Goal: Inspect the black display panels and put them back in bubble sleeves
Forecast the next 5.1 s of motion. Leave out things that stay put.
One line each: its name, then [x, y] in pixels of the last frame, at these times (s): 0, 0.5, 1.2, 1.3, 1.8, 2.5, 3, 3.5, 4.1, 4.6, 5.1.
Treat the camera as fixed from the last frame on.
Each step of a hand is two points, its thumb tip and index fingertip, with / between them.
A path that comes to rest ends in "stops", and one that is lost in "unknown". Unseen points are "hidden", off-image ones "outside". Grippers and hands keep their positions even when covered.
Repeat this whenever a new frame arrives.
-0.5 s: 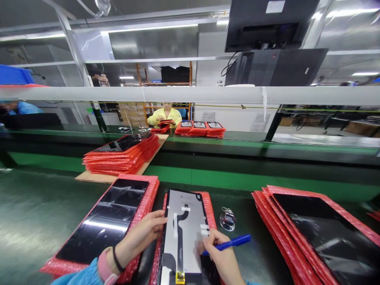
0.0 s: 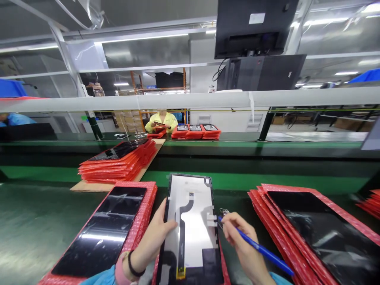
black display panel: [190, 231] [198, 203] [187, 203] [188, 204] [194, 206] [191, 200] [192, 202] [194, 205] [193, 204] [192, 188] [201, 195]
blue pen: [256, 246] [273, 214] [231, 221] [224, 224] [214, 230] [282, 229] [280, 232] [277, 243] [280, 246] [275, 223] [256, 211]
left hand: [178, 223]/[178, 197] [180, 192]/[174, 170] [177, 185]/[172, 168] [177, 187]/[172, 169] [182, 189]/[175, 167] [178, 190]/[164, 170] [179, 192]/[166, 170] [184, 198]/[166, 172] [181, 193]/[168, 170] [179, 191]/[180, 184] [203, 219]/[218, 208]
right hand: [224, 221]/[223, 226] [234, 185]/[224, 182] [204, 236]/[207, 200] [198, 249]/[199, 205] [194, 242]/[193, 205] [237, 209]/[230, 185] [236, 214]/[229, 192] [223, 210]/[227, 209] [234, 204]/[225, 193] [248, 183]/[238, 174] [235, 200]/[227, 188]

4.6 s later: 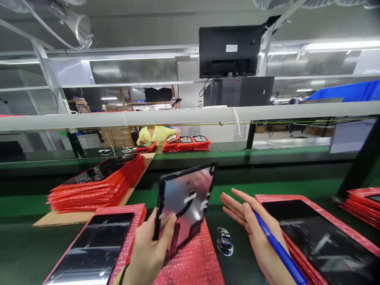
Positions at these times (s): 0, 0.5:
black display panel: [185, 211] [196, 218]
blue pen: [276, 245] [255, 234]
left hand: [172, 217]/[172, 208] [200, 249]/[216, 234]
right hand: [244, 200]/[232, 190] [232, 222]/[223, 207]

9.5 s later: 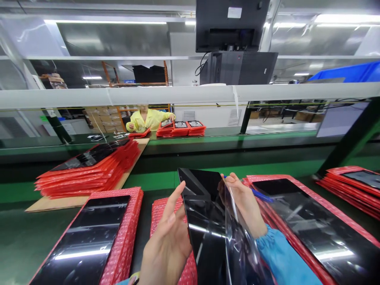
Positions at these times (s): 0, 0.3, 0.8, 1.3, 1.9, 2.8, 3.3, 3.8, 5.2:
black display panel: [214, 230] [210, 238] [183, 249] [181, 251] [176, 250] [74, 252] [100, 220] stops
red bubble sleeve: [172, 237] [172, 237] [172, 237] [172, 237] [186, 255] [80, 255] [105, 218] stops
black display panel: hidden hidden hidden hidden hidden [178, 256] [178, 256] [179, 254] [182, 205]
blue pen: [241, 192] [238, 193] [235, 212] [238, 227] [222, 259] [223, 262] [215, 264] [222, 250] [254, 230]
left hand: [176, 208]/[180, 182] [191, 235]/[176, 193] [159, 227]/[157, 221] [154, 233]/[148, 220] [154, 241]/[151, 239] [69, 226]/[69, 215] [144, 251]/[143, 237] [162, 247]/[161, 238] [164, 197]/[148, 176]

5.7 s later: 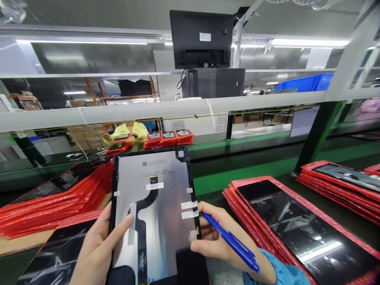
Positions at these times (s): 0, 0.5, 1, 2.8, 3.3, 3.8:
black display panel: [156, 222] [159, 221] [164, 222] [175, 216] [191, 208] [162, 209]
blue pen: [229, 240] [232, 231] [236, 227] [222, 231] [246, 238] [233, 236]
left hand: [136, 210]/[125, 194] [138, 214]/[125, 194] [141, 210]/[131, 192] [186, 276]/[202, 262] [142, 213]/[142, 217] [109, 209]/[111, 204]
right hand: [191, 246]/[193, 228] [195, 223]/[200, 224] [197, 214]/[198, 224] [206, 230]/[186, 202] [227, 230]/[204, 217] [211, 218]/[196, 195]

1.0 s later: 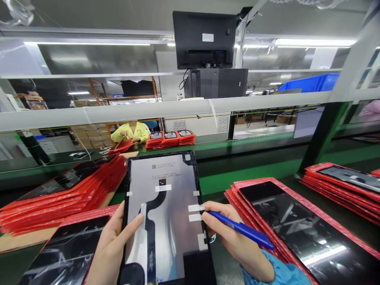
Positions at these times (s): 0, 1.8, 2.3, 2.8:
black display panel: [166, 222] [177, 216] [193, 208] [164, 209]
blue pen: [239, 228] [224, 231] [249, 240] [236, 238]
left hand: [143, 209]/[134, 191] [189, 277]/[205, 263] [145, 212]/[144, 216] [112, 208]/[114, 203]
right hand: [199, 214]/[200, 224] [209, 230]/[188, 202] [230, 231]/[206, 218] [213, 218]/[198, 195]

